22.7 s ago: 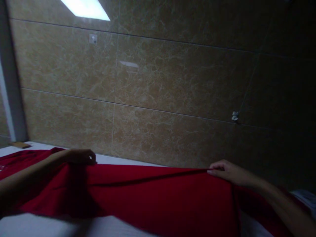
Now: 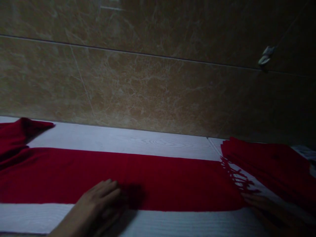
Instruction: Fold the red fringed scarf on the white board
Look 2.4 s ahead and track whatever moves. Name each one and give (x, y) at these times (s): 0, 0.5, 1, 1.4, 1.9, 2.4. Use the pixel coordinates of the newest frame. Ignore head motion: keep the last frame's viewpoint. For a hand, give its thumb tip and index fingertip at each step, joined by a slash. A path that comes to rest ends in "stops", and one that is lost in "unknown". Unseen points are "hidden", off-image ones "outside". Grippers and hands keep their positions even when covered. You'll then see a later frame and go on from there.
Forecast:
left hand: (123, 204)/(123, 206) (140, 201)/(144, 203) (135, 203)/(142, 206) (136, 205)/(142, 202) (147, 158)/(144, 160) (150, 153)/(144, 157)

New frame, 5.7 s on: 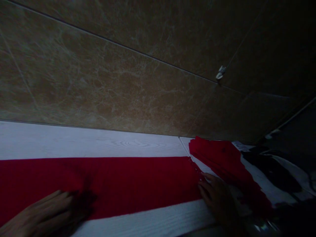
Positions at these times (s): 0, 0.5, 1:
red fringed scarf: (64, 186) (62, 186) (51, 194)
right hand: (205, 184)/(199, 183) (212, 196)/(204, 195) (193, 176)/(187, 168)

